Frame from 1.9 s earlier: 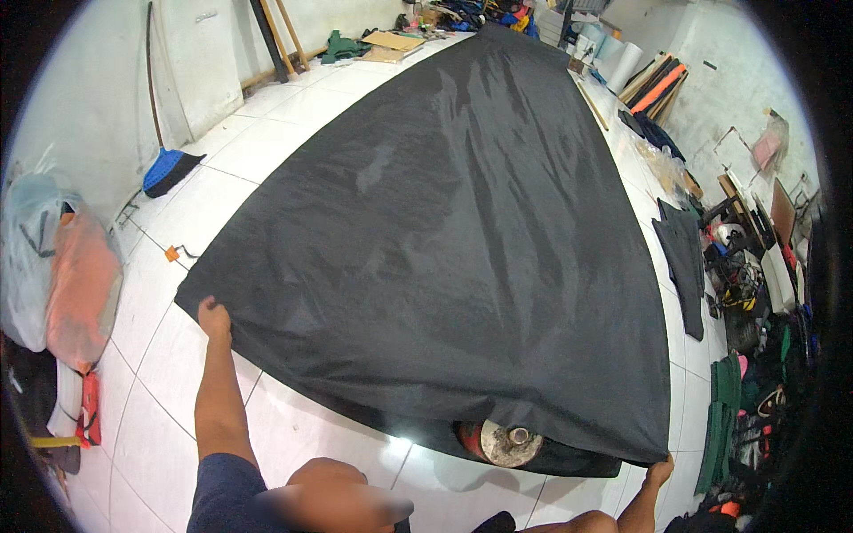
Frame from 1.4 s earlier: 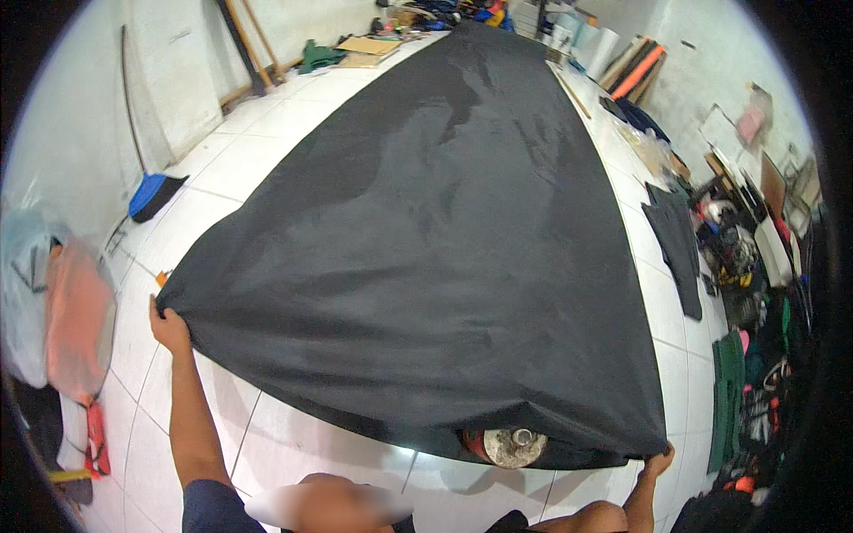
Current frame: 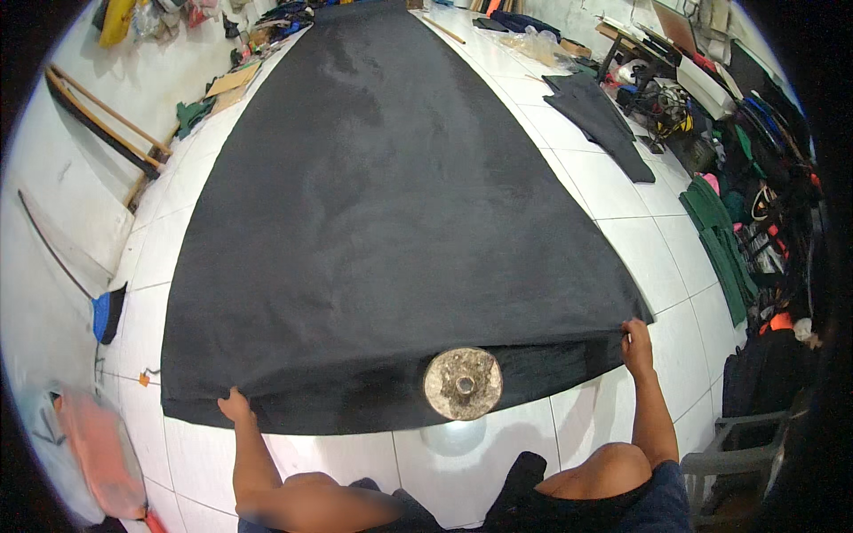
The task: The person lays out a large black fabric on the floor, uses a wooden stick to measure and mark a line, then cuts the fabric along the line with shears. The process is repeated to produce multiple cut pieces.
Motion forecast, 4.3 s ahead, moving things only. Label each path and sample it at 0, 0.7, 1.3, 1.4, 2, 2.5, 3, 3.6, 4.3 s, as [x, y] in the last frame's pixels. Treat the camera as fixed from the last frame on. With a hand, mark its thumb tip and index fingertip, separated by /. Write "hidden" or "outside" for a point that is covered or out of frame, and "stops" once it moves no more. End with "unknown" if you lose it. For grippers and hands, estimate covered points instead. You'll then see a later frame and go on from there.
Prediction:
large black fabric sheet: [380, 200] [409, 266] [422, 279] [427, 277] [444, 255] [447, 249] [463, 256] [468, 264] [466, 279]
rusty can with red label: [462, 382] [471, 391] [486, 462] stops
left hand: [239, 385]/[233, 390] [309, 374]/[317, 382] [312, 390]/[315, 394] [309, 389]/[311, 392] [295, 396]/[298, 408] [296, 407]/[297, 421] [294, 409]/[298, 422] [288, 411]/[292, 419] [287, 413]/[293, 420]
right hand: [631, 338]/[630, 329] [476, 407]/[474, 390] [486, 482]/[492, 461] [485, 477]/[493, 457] [560, 376]/[571, 353] unknown

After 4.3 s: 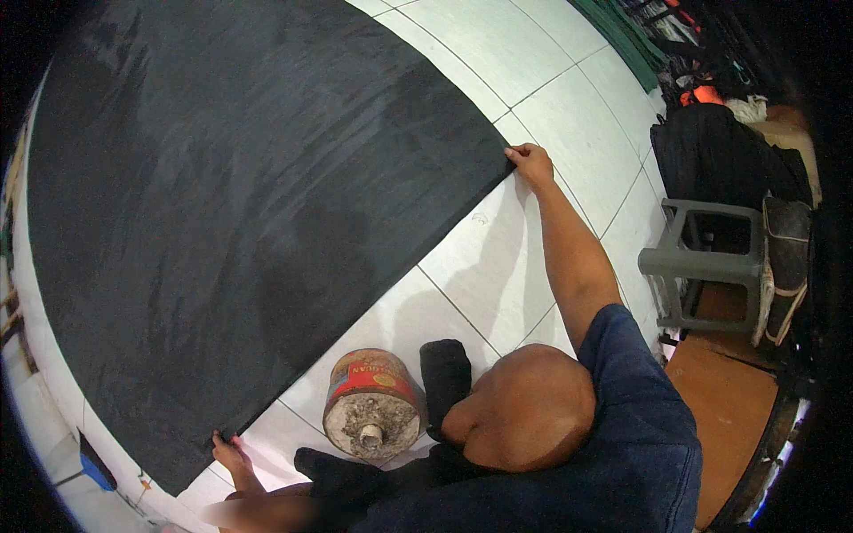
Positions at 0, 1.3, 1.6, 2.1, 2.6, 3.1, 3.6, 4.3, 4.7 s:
large black fabric sheet: [233, 180] [224, 196] [223, 221] [196, 251] [165, 270] [145, 281] [151, 231] [196, 169] [209, 184]
left hand: [212, 430]/[222, 430] [217, 429]/[227, 431] [218, 428]/[228, 433] [223, 424]/[234, 428] [197, 458]/[207, 459] [198, 455]/[209, 456] [267, 412]/[244, 398] [253, 420]/[238, 406] [253, 421]/[239, 408]
right hand: [504, 151]/[512, 152] [512, 148]/[522, 137] [400, 270]/[383, 248] [398, 285]/[378, 274] [404, 281]/[384, 266] [407, 281]/[387, 263] [395, 295]/[381, 276] [497, 156]/[503, 144] [500, 147]/[504, 144]

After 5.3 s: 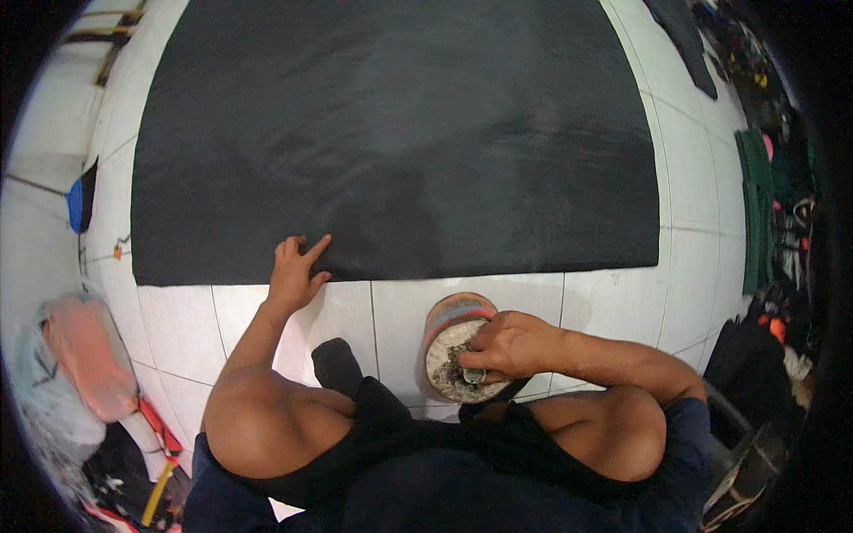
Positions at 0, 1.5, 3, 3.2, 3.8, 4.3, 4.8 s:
rusty can with red label: [465, 349] [547, 182] hidden hidden hidden hidden hidden
left hand: [324, 279]/[324, 240] [546, 496]/[491, 408] unknown
right hand: [486, 381]/[466, 359] [664, 457]/[659, 444] [777, 164]/[775, 169] [753, 68]/[753, 72] unknown

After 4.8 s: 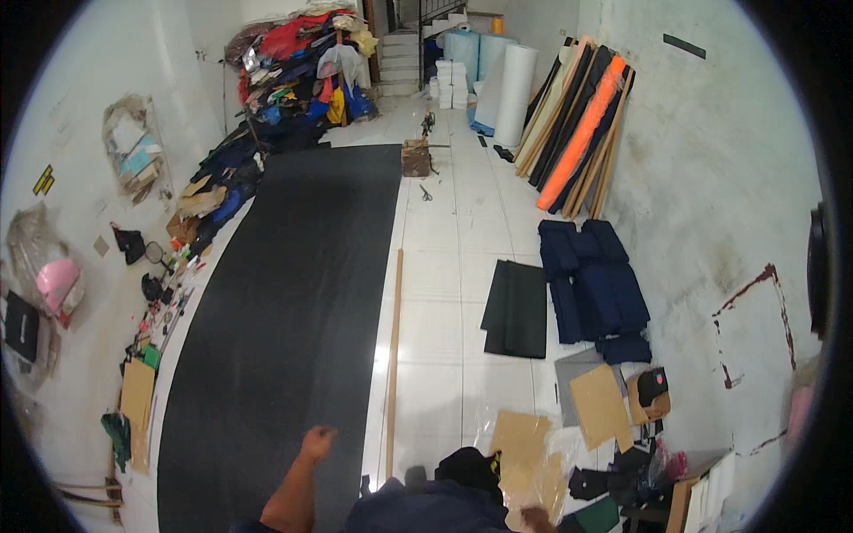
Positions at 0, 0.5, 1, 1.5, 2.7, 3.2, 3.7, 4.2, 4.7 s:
large black fabric sheet: [287, 353] [287, 353] [287, 353] [287, 353] [356, 198] [352, 197] [356, 220] [360, 236] [357, 238]
left hand: [334, 432]/[328, 431] [379, 357]/[373, 368] [381, 245]/[375, 253] [412, 202]/[407, 208] [372, 262]/[369, 265] [361, 240]/[357, 241] [394, 279]/[387, 286] [396, 263]/[386, 265] [398, 266]/[389, 266]
right hand: [519, 503]/[520, 506] [567, 343]/[569, 348] [466, 215]/[468, 219] [427, 171]/[429, 172] [386, 174]/[390, 179] [384, 179]/[389, 184] [395, 184]/[399, 190] stops

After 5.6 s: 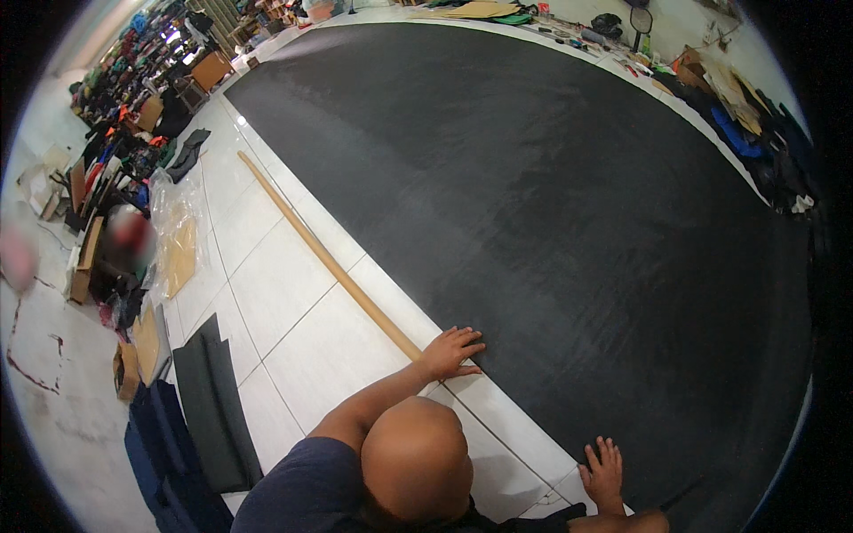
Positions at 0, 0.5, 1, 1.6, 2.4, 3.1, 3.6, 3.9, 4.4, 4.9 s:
long wooden stick: [320, 251] [320, 251] [341, 251] [418, 182] [694, 268] [466, 158] [385, 131] [378, 131] [361, 123] [389, 59]
left hand: [477, 369]/[485, 344] [461, 330]/[450, 305] [410, 294]/[389, 293] [439, 272]/[413, 254] [430, 263]/[406, 247] [419, 231]/[395, 217] [424, 236]/[400, 222] [418, 231]/[398, 231] [373, 164]/[351, 166] [376, 170]/[354, 172]
right hand: [582, 470]/[590, 449] [609, 471]/[621, 460] [590, 387]/[601, 358] [526, 307]/[531, 283] [647, 441]/[668, 432] [544, 332]/[553, 309] [490, 218]/[493, 198] [495, 229]/[499, 210] [484, 189]/[491, 180] [438, 80]/[443, 75]

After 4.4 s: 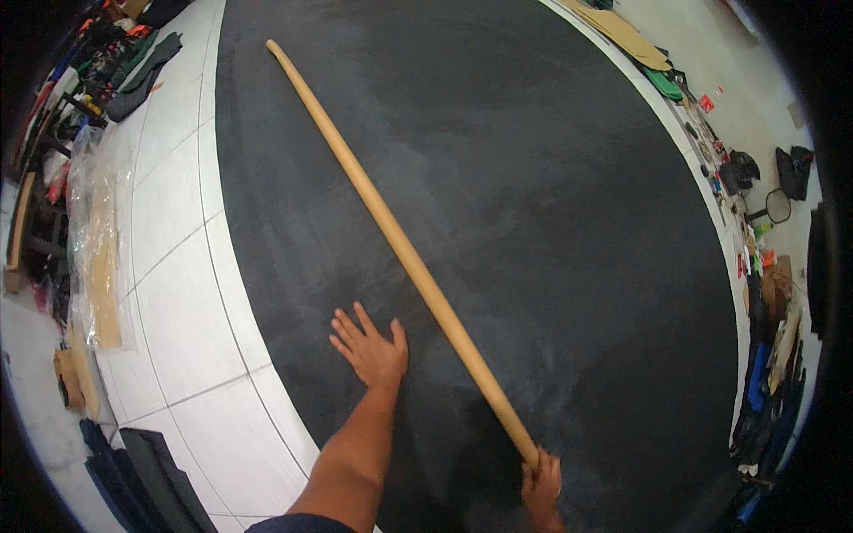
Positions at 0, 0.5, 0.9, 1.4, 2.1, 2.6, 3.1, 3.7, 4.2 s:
long wooden stick: [397, 241] [499, 66] [485, 26] [246, 117] [559, 224] [633, 470] outside outside [373, 506]
left hand: [392, 323]/[353, 305] [394, 336]/[354, 319] [400, 339]/[360, 321] [398, 339]/[358, 321] [395, 318]/[351, 298] [268, 455]/[260, 435] [221, 509]/[212, 494] outside/[294, 516] [308, 521]/[282, 510]
right hand: [523, 466]/[538, 449] [564, 170]/[571, 157] [526, 114]/[539, 104] [313, 195]/[320, 175] [553, 385]/[574, 363] outside outside outside outside/[473, 532]

